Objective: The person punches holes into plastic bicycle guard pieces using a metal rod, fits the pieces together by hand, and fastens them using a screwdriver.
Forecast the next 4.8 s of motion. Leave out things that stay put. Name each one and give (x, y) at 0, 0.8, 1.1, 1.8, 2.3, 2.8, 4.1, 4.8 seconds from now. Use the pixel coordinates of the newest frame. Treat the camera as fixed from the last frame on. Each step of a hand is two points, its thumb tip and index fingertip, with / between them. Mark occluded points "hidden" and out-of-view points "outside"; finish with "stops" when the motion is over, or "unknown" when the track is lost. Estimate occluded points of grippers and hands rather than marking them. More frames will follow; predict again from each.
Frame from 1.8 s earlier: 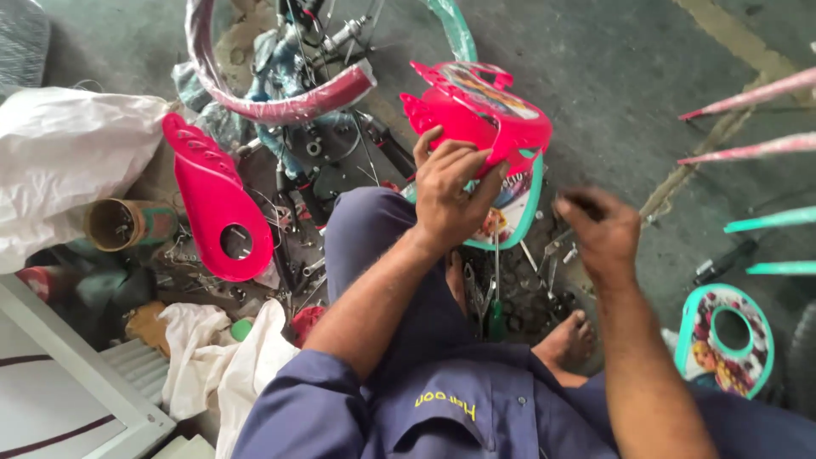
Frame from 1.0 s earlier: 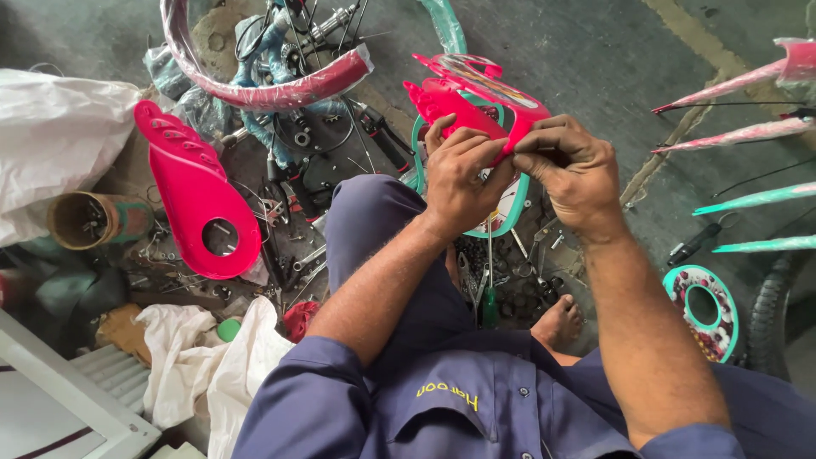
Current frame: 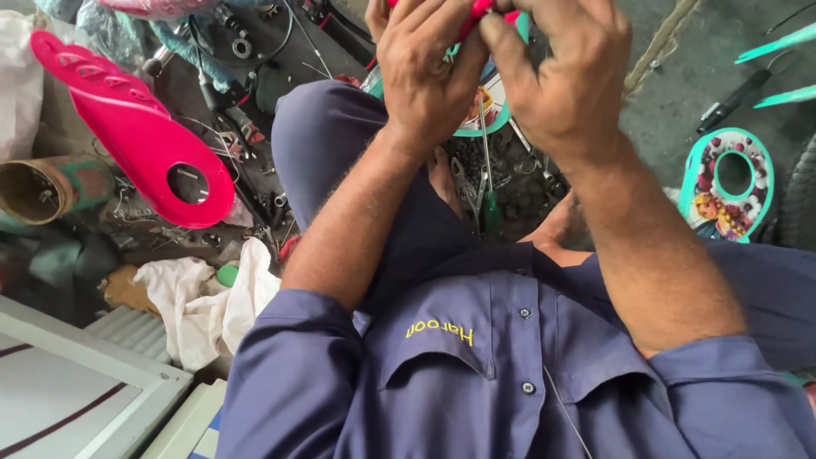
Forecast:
pink plastic guard with fairy sticker: (477, 10) outside outside outside outside outside outside outside
long green-handled screwdriver: (488, 172) (532, 165) (711, 106) (692, 133) (669, 156) (670, 178) (650, 174) (653, 175)
small metal screw: (486, 11) (495, 30) (489, 27) (486, 30) (488, 38) (491, 42) (492, 47) (490, 54)
left hand: (488, 21)/outside (499, 41)/(489, 20) (490, 37)/(480, 17) (485, 42)/(478, 24) (487, 51)/(481, 27) (491, 57)/(485, 29) stops
right hand: (501, 27)/(516, 7) (542, 216)/(559, 211) (731, 220)/(729, 178) (774, 199)/(804, 157) (746, 221)/(779, 175) (724, 245)/(775, 191) (706, 252)/(728, 230) (708, 240)/(735, 209)

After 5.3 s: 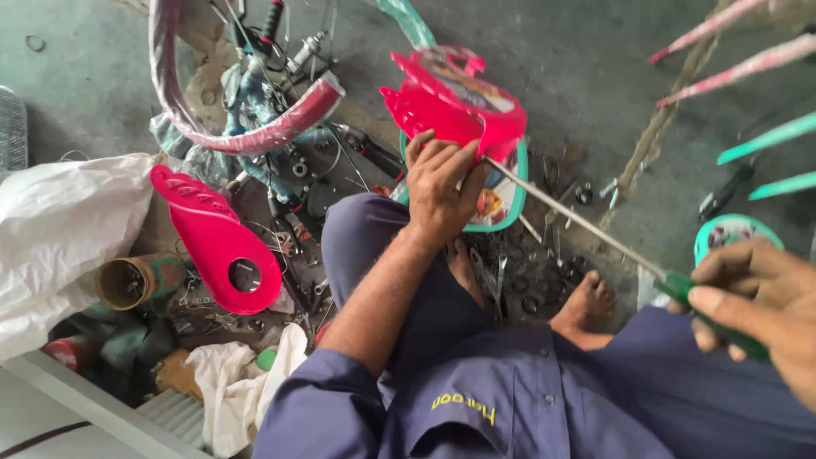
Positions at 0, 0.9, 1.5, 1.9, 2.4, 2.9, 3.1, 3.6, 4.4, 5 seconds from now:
pink plastic guard with fairy sticker: (459, 105) (357, 194) (338, 201) (325, 208) (389, 176) (324, 170) (334, 165) (317, 178) (331, 195) (333, 193)
long green-handled screwdriver: (631, 255) (522, 264) hidden hidden hidden (508, 244) stops
small metal screw: (486, 157) (261, 227) (223, 297) (211, 305) (274, 265) hidden hidden hidden hidden hidden
small metal screw: hidden hidden hidden hidden hidden hidden hidden (571, 199) (413, 242) (405, 237)
left hand: (487, 163)/(483, 140) (271, 230)/(270, 216) (294, 308)/(244, 311) (362, 272)/(348, 259) (407, 247)/(404, 241) (381, 233)/(379, 227) (389, 230)/(385, 222) (373, 241)/(369, 227) (394, 246)/(388, 234) (392, 245)/(386, 232)
right hand: (697, 300)/(704, 269) (527, 258)/(525, 242) (393, 245)/(388, 237) (383, 257)/(372, 247) (418, 236)/(417, 226) (604, 169)/(610, 164) (598, 196)/(603, 190) (577, 205)/(577, 199) (419, 245)/(416, 236) (408, 239)/(415, 229)

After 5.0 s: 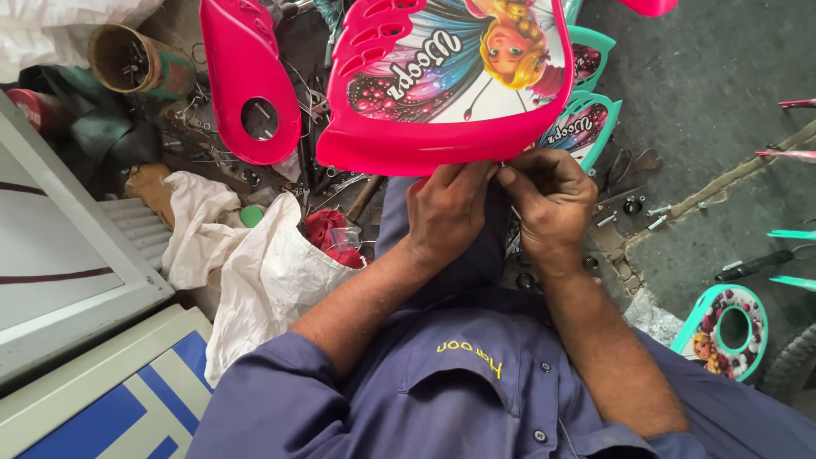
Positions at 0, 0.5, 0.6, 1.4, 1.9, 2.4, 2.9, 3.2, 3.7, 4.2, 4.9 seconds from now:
pink plastic guard with fairy sticker: (459, 74) (461, 76) (459, 78) (450, 81) (452, 69) (483, 70) (484, 70) (483, 69) (484, 69) stops
long green-handled screwdriver: (534, 227) (534, 227) (534, 227) (544, 232) (584, 248) (589, 274) (580, 279) (580, 279) (582, 281) (588, 285) (592, 287)
small metal screw: (502, 164) (504, 170) (504, 171) (515, 158) (507, 154) (534, 156) stops
left hand: (491, 166)/(496, 148) (492, 174)/(497, 154) (494, 173)/(496, 157) (504, 160)/(507, 144) (501, 158)/(501, 143) (526, 159)/(526, 145) (523, 159)/(525, 144) (524, 157)/(524, 143) (525, 158)/(525, 143) (522, 162)/(529, 144) (523, 161)/(531, 145)
right hand: (504, 169)/(518, 162) (513, 173)/(532, 160) (513, 172)/(532, 159) (562, 262)/(569, 247) (617, 297)/(619, 273) (622, 345)/(639, 315) (605, 350)/(620, 318) (607, 350)/(624, 320) (607, 353)/(627, 323) (619, 368)/(630, 334) (626, 370)/(649, 342)

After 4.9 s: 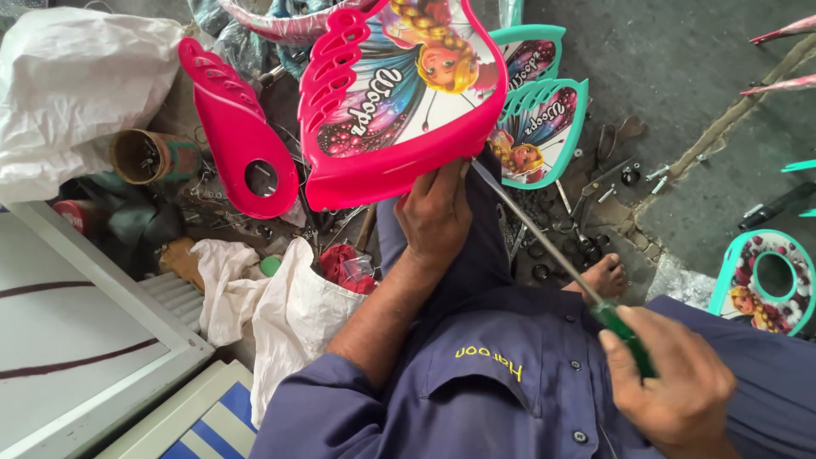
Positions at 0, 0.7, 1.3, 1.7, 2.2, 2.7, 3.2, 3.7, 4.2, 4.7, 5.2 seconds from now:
pink plastic guard with fairy sticker: (405, 97) (407, 104) (416, 101) (414, 93) (414, 98) (407, 101) (406, 91) (413, 88) (417, 82) (228, 114) (260, 152)
long green-handled screwdriver: (564, 265) (558, 265) (561, 273) (570, 261) (554, 268) (563, 280) (567, 266) (570, 271) (567, 258) (532, 225) (521, 253)
teal plastic guard half with fairy sticker: (535, 134) (535, 134) (535, 134) (535, 134) (535, 134) (535, 134) (535, 134) (535, 134) (535, 134) (535, 134) (540, 150)
left hand: (461, 165)/(462, 149) (465, 166)/(464, 148) (467, 166)/(467, 149) (467, 165)/(467, 148) (465, 166)/(464, 148) (461, 168)/(463, 151) (461, 165)/(462, 147) (463, 169)/(465, 152) (452, 152)/(446, 145) (282, 170)/(239, 176) (450, 72)/(439, 37)
right hand: (615, 339)/(629, 306) (593, 341)/(611, 303) (607, 347)/(613, 311) (615, 338)/(628, 302) (597, 341)/(614, 309) (608, 344)/(606, 307) (605, 332)/(626, 303) (609, 333)/(616, 304) (619, 333)/(628, 298) (543, 259)/(549, 234) (533, 213)/(551, 203)

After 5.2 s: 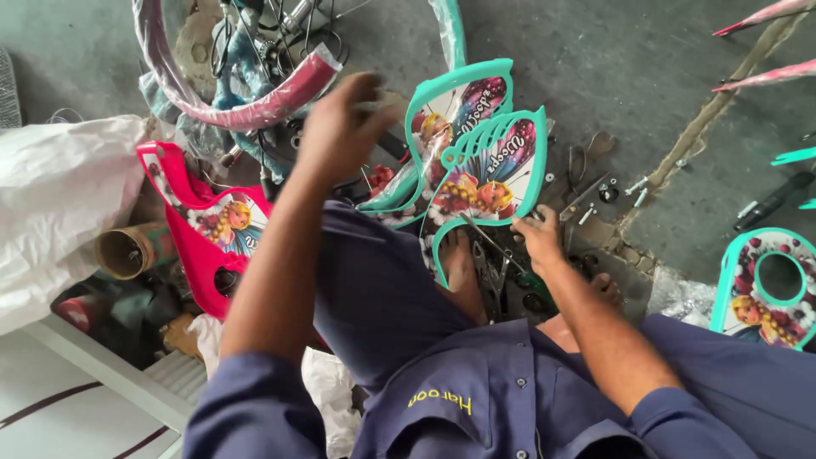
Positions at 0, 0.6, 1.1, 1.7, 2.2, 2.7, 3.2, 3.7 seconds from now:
teal plastic guard half with fairy sticker: (487, 172) (583, 119) (802, 224) (597, 256) (608, 234) (692, 208) (623, 278) (561, 303)
teal plastic guard half with fairy sticker: (453, 115) (482, 59) (494, 172) (532, 259) (534, 239) (583, 174) (541, 211) (521, 284)
left hand: (385, 116)/(369, 85) (439, 57)/(437, 50) (433, 27)/(444, 54) (579, 163)/(552, 175) (590, 193)/(536, 179) (575, 288)/(561, 271) (513, 258)/(511, 243) (526, 184)/(548, 103)
right hand: (516, 218)/(533, 203) (578, 187)/(584, 167) outside (597, 114)/(599, 134) (621, 81)/(623, 69) outside (560, 142)/(594, 118) (541, 191)/(565, 168)

